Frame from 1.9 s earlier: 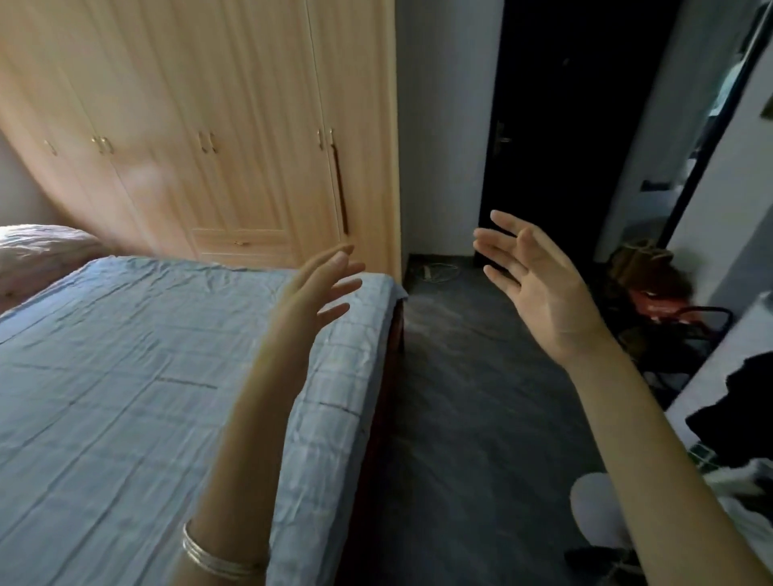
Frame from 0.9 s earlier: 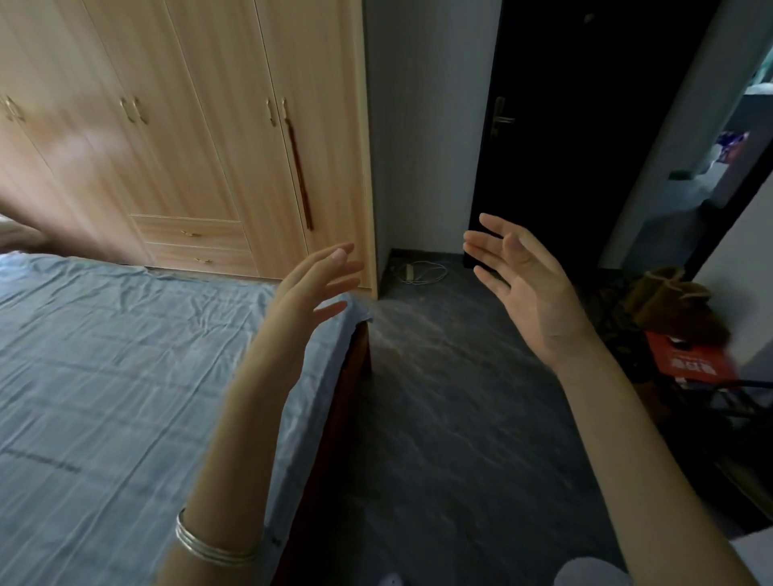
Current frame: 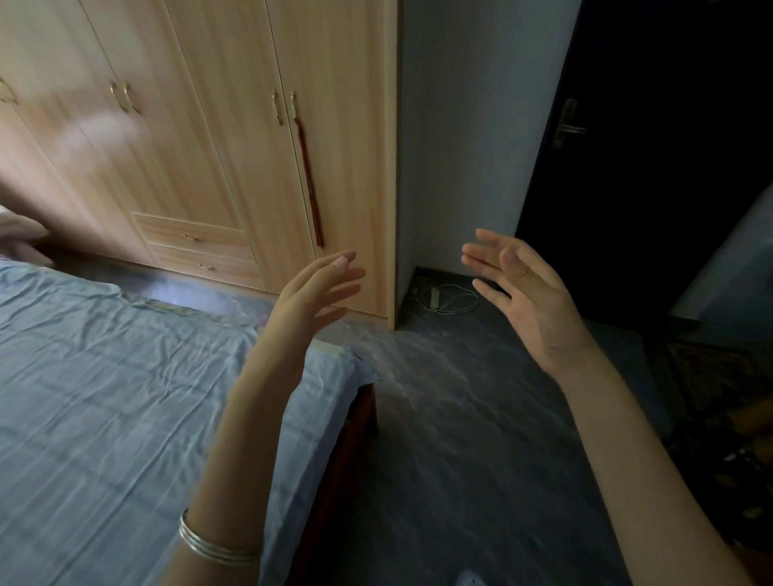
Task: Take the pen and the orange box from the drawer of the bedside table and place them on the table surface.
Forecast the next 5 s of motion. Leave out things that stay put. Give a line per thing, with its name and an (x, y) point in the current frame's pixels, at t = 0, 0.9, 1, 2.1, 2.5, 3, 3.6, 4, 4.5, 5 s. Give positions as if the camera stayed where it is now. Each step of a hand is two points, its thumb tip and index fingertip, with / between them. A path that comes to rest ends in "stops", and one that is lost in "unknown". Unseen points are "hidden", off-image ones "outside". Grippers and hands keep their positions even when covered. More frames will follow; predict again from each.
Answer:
left hand: (345, 262)/(364, 249) (391, 155)/(392, 154) (378, 144)/(381, 143) (270, 104)/(264, 106) (222, 105)/(213, 110) (143, 95)/(134, 100) (59, 86)/(54, 89) outside outside outside
right hand: (499, 253)/(471, 237) (473, 127)/(447, 138) (454, 118)/(431, 128) (315, 79)/(298, 90) (261, 80)/(243, 91) (178, 75)/(163, 87) (91, 68)/(78, 75) (28, 69)/(12, 78) outside outside

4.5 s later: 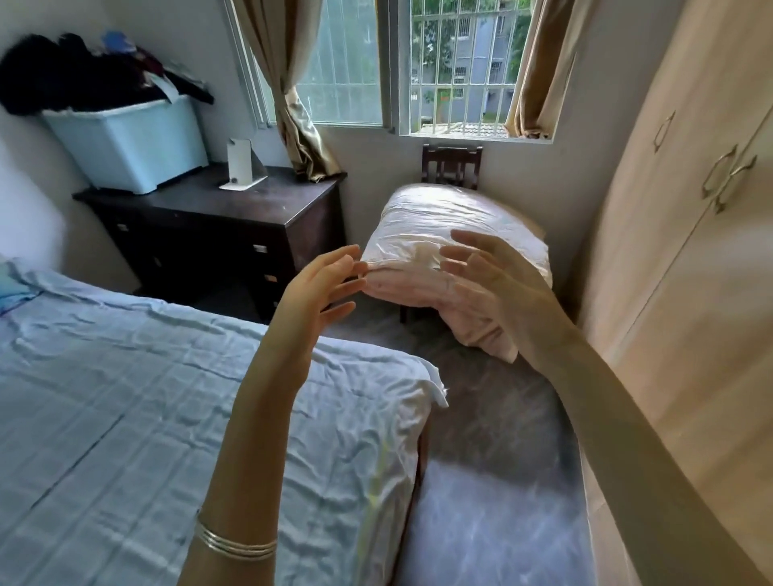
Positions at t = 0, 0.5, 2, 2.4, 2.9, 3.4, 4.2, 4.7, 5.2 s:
left hand: (349, 258)/(365, 244) (419, 174)/(414, 172) (289, 129)/(287, 127) (243, 138)/(241, 137) (152, 134)/(151, 132) (92, 142)/(91, 139) (32, 160)/(35, 160) (58, 190)/(66, 196) (93, 212)/(101, 214)
right hand: (463, 258)/(443, 236) (492, 154)/(473, 151) (331, 101)/(315, 108) (279, 109)/(263, 118) (190, 107)/(178, 116) (122, 117)/(115, 122) (46, 136)/(46, 142) (65, 176)/(63, 175) (92, 206)/(97, 208)

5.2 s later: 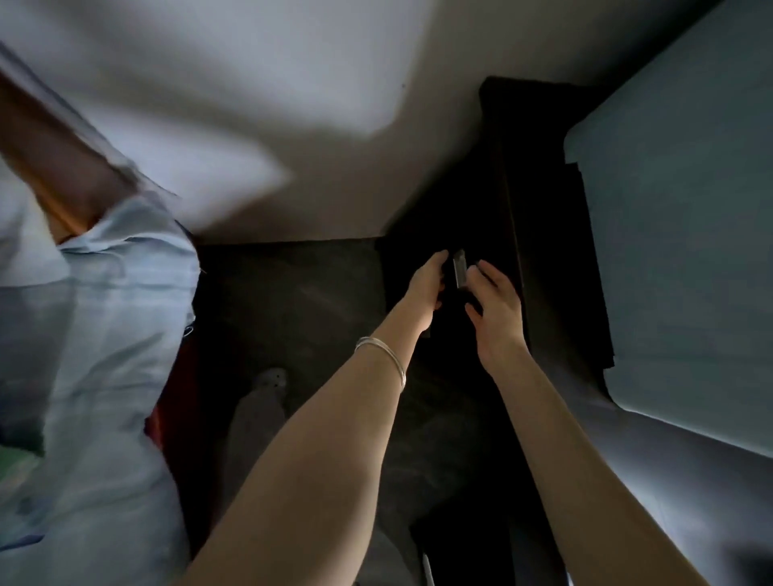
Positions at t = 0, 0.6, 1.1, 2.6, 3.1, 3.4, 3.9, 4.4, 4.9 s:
dark wooden drawer: (460, 271) (451, 270) (392, 284) (372, 275) stops
red pen: hidden hidden (375, 256) hidden (351, 244) (393, 236) (607, 446) (642, 521) (655, 519)
black pen with clear cap: hidden hidden (381, 255) hidden (358, 292) (401, 304) (574, 489) (648, 558) (664, 538)
left hand: (449, 254)/(459, 262) (450, 247)/(468, 269) (344, 250)/(358, 284) (324, 304)/(343, 299) (352, 275)/(348, 260) (411, 283)/(419, 286) (596, 520)/(586, 499) (638, 552)/(628, 528) (627, 496)/(631, 485)
right hand: (469, 270)/(474, 259) (447, 266)/(453, 256) (360, 288)/(371, 276) (331, 299)/(328, 306) (347, 293)/(345, 295) (394, 306)/(387, 309) (576, 508)/(557, 510) (657, 561)/outside (652, 531)/(644, 540)

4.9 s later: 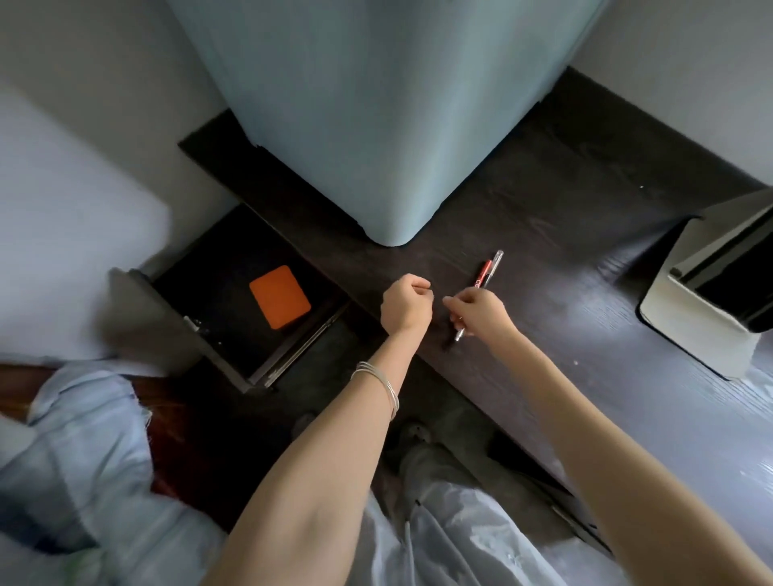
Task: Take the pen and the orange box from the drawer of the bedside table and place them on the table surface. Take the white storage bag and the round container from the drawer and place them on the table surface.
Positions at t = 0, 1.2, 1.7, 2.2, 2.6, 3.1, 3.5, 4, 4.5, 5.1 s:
dark wooden drawer: (236, 302) (236, 302) (236, 302) (236, 302) (236, 302) (241, 307) (254, 304) (283, 266) (293, 253) (293, 253)
orange box: (279, 297) (274, 293) (251, 296) (414, 294) (427, 274) stops
left hand: (425, 291)/(427, 282) (264, 294)/(261, 289) (223, 292)/(223, 287) (406, 284)/(395, 284) (385, 272)/(379, 263) (187, 342)/(196, 348) (204, 341)/(219, 355) (253, 266)/(256, 262) (275, 290)/(288, 288) (474, 479)/(481, 475)
right hand: (446, 297)/(449, 306) (262, 296)/(286, 290) (232, 306)/(277, 301) (395, 304)/(428, 310) (406, 292)/(443, 270) (194, 365)/(203, 357) (199, 358)/(203, 362) (268, 289)/(287, 279) (292, 305)/(308, 291) (502, 505)/(510, 476)

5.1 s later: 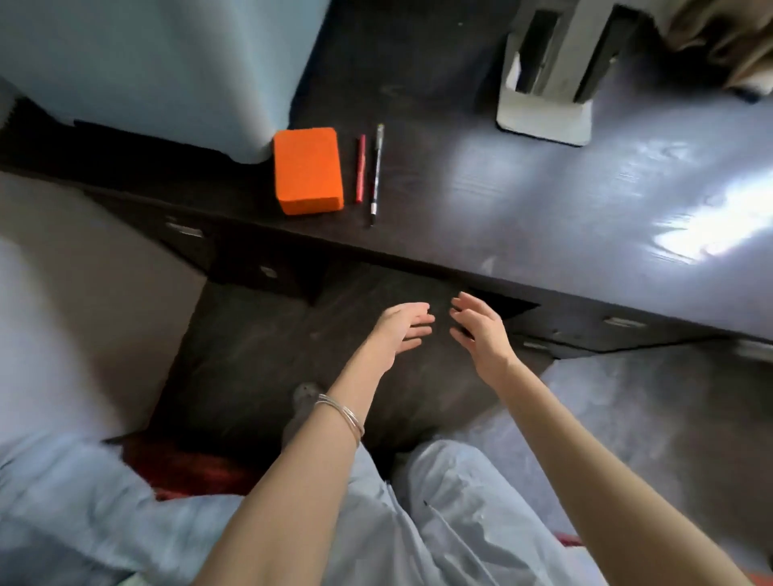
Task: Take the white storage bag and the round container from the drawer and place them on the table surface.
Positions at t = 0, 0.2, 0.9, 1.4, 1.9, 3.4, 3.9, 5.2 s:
dark wooden drawer: (624, 323) (624, 323) (624, 323) (634, 331) (642, 339) (677, 371) stops
white snap pouch: hidden hidden hidden hidden hidden (628, 364) (693, 403) (634, 237)
left hand: (425, 308)/(432, 306) (537, 334)/(539, 331) (639, 348)/(651, 350) unknown
right hand: (456, 316)/(455, 296) (572, 346)/(570, 324) (669, 347)/(667, 336) unknown

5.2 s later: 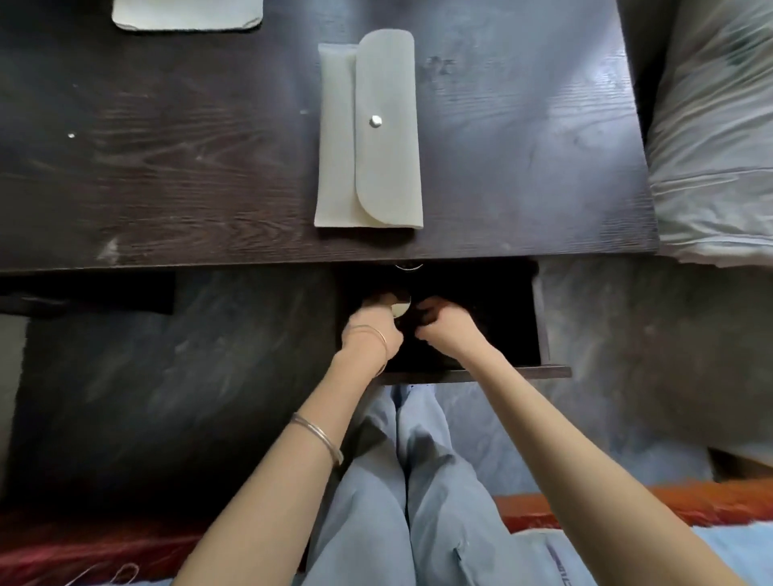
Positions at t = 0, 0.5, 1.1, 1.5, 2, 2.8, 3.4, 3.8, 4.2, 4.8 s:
round jar with plain metallic lid: (396, 303) (404, 312) (476, 129) (463, 113) (452, 127) stops
round gold container with flower emblem: (409, 265) (409, 265) hidden hidden hidden hidden (455, 285) (487, 95) (466, 93) (464, 95)
left hand: (394, 328)/(394, 304) (402, 323)/(403, 284) (469, 136)/(497, 53) (457, 128)/(479, 54) (403, 318)/(416, 299) (406, 273)/(391, 261) (445, 309)/(438, 250) (477, 109)/(474, 53) (455, 113)/(443, 37) (419, 368)/(414, 373)
right hand: (415, 328)/(413, 314) (407, 322)/(406, 289) (478, 143)/(486, 80) (461, 135)/(477, 91) (419, 324)/(419, 303) (412, 280)/(414, 265) (446, 319)/(463, 265) (480, 116)/(509, 64) (460, 115)/(503, 43) (448, 371)/(453, 395)

